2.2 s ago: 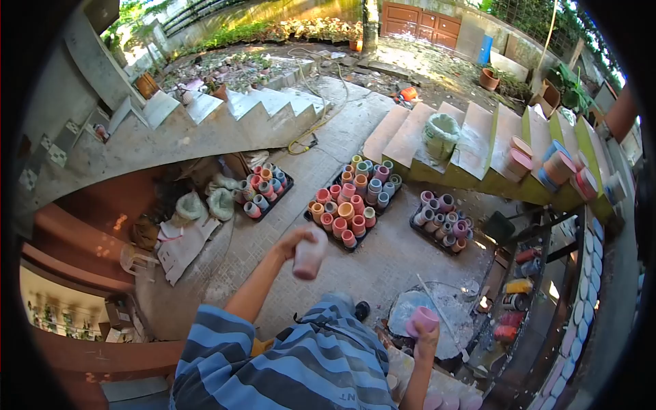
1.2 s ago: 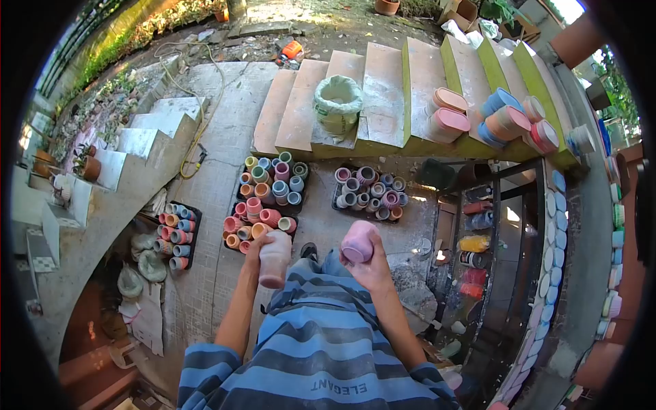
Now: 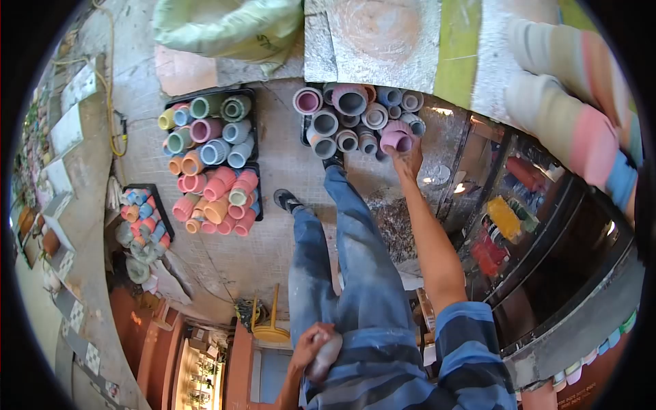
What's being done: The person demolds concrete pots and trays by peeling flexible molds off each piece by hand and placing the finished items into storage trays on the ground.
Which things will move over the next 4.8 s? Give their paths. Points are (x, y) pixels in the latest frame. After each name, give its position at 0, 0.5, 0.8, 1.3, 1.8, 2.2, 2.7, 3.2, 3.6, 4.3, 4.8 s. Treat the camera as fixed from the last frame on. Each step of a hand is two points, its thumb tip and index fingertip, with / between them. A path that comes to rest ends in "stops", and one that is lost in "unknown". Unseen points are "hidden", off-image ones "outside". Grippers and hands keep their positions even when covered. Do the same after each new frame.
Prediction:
small pink concrete pot: (398, 138) (410, 111) (409, 111) (405, 112) (413, 104) (408, 112) (402, 115) (402, 115) (402, 115) hidden hidden
smooth translucent flexible mold: (324, 355) (321, 342) (320, 344) (321, 340) (323, 342) (321, 344) (289, 333) outside outside (236, 399) (246, 386)
left hand: (328, 334)/(327, 337) (318, 325)/(321, 328) (312, 328)/(314, 332) (314, 324)/(317, 328) (315, 325)/(318, 329) (315, 326)/(319, 330) (273, 303)/(283, 304) outside outside (235, 393)/(240, 396) (244, 377)/(246, 374)
right hand: (385, 145)/(410, 136) (404, 115)/(423, 104) (401, 116)/(421, 107) (401, 110)/(421, 108) (407, 103)/(432, 104) (403, 108)/(423, 113) (366, 175)/(364, 178) outside outside (239, 405)/(237, 406) (243, 390)/(241, 388)

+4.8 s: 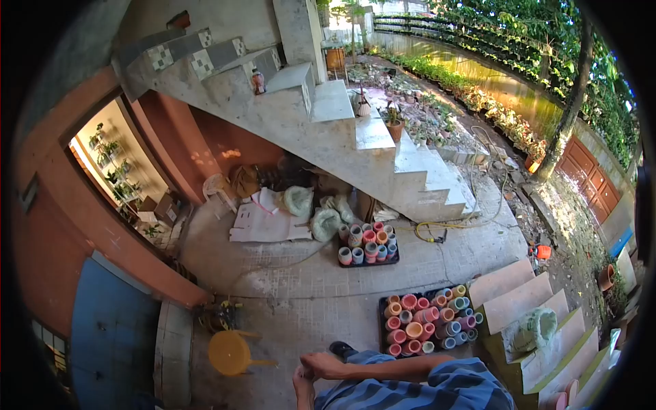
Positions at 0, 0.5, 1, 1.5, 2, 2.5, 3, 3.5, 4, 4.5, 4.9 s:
smooth translucent flexible mold: (306, 371) (257, 344) (236, 379) (156, 400) outside outside stops
left hand: (304, 365)/(308, 368) (261, 351)/(258, 347) (248, 383)/(247, 379) outside outside outside outside outside outside outside outside
right hand: (310, 370)/(309, 365) (261, 346)/(263, 343) (243, 380)/(226, 381) (172, 406)/(160, 404) outside outside outside outside outside outside outside

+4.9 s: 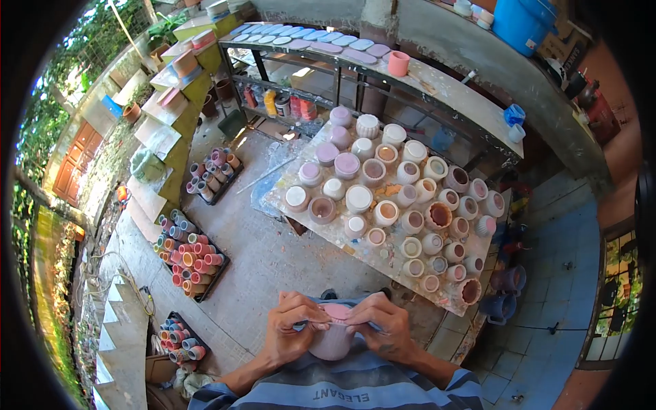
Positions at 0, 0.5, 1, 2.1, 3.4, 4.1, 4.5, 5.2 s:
finely ribbed pink pot: (333, 325) (334, 355) (331, 320) (308, 242) (323, 261) (302, 276) (264, 276) (231, 180)
finely ribbed translucent mold: (330, 336) (339, 380) (333, 339) (306, 253) (316, 261) (285, 254) (253, 252) (188, 273)
left hand: (325, 324)/(325, 322) (297, 375)/(311, 379) (324, 353)/(310, 343) (306, 241)/(307, 235) (310, 247)/(320, 249) (276, 240)/(276, 241) (261, 254)/(258, 246) (178, 265)/(179, 260)
right hand: (349, 329)/(351, 321) (372, 376)/(371, 374) (343, 346)/(357, 331) (330, 248)/(326, 233) (321, 290)/(319, 244) (309, 272)/(302, 278) (283, 260)/(262, 279) (237, 196)/(242, 179)

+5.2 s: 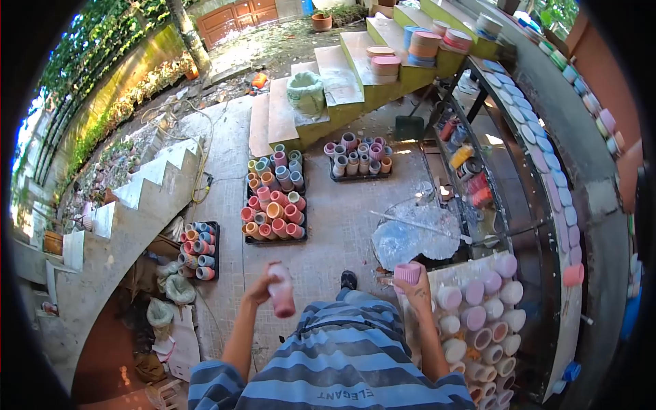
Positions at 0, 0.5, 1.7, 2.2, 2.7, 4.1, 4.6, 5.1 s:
finely ribbed pink pot: (407, 276) (341, 187) (353, 136) (349, 135) (345, 98) hidden hidden hidden
finely ribbed translucent mold: (281, 290) (282, 243) (310, 193) (317, 185) (308, 133) (409, 333) outside outside
left hand: (278, 279)/(281, 264) (272, 225)/(273, 227) (302, 192)/(306, 197) (305, 184)/(308, 190) (308, 129)/(310, 135) (412, 317)/(415, 310) outside (454, 405)/(457, 401)
right hand: (394, 283)/(410, 265) (341, 205)/(352, 188) (355, 146)/(362, 139) (350, 148)/(357, 141) (313, 126)/(310, 132) (381, 330)/(412, 332) (402, 409)/outside outside

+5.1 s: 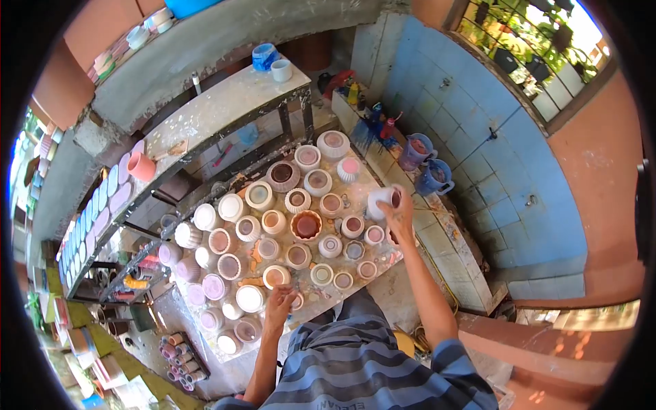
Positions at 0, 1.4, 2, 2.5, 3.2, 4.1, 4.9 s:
finely ribbed translucent mold: (382, 202) (363, 189) stops
round fluted pink pot: (350, 166) (381, 253) (378, 404) outside outside outside outside
round fluted white mold: (348, 170) (382, 257) (382, 407) outside stops
left hand: (294, 296)/(291, 290) (366, 288)/(356, 269) outside/(367, 404) outside outside outside outside
right hand: (379, 204)/(395, 186) (390, 255)/(366, 239) (391, 401)/(385, 389) outside outside outside outside

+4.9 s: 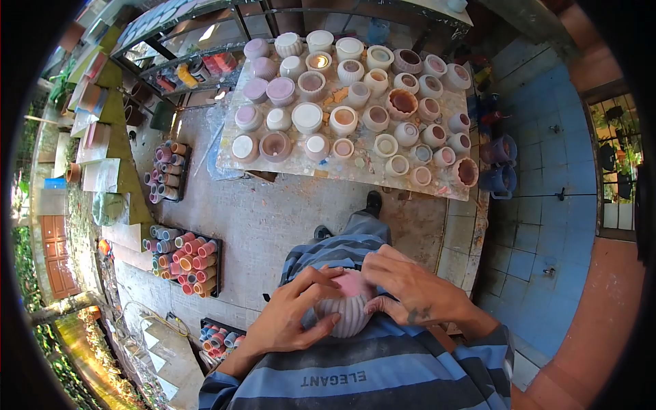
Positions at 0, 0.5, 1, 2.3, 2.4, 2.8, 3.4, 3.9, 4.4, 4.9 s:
round fluted pink pot: (346, 295) (336, 298) (346, 307) (343, 301) (339, 298) (335, 297) (324, 328) (317, 279) (294, 279) (238, 275)
round fluted white mold: (343, 307) (335, 307) (345, 315) (342, 309) (339, 306) (335, 305) (329, 355) (323, 304) (295, 281) (242, 260)
left hand: (338, 318)/(341, 296) (336, 308)/(332, 281) (344, 316)/(341, 292) (331, 301)/(336, 287) (325, 298)/(328, 283) (325, 299)/(335, 276) (276, 341)/(289, 341) (314, 319)/(298, 310) (281, 299)/(268, 293) (220, 264)/(234, 249)
right hand: (369, 311)/(368, 288) (356, 301)/(346, 280) (358, 314)/(356, 292) (353, 300)/(349, 279) (346, 300)/(343, 277) (342, 297)/(343, 288) (364, 358)/(373, 343) (343, 316)/(350, 291) (319, 273)/(327, 264) (250, 245)/(256, 243)

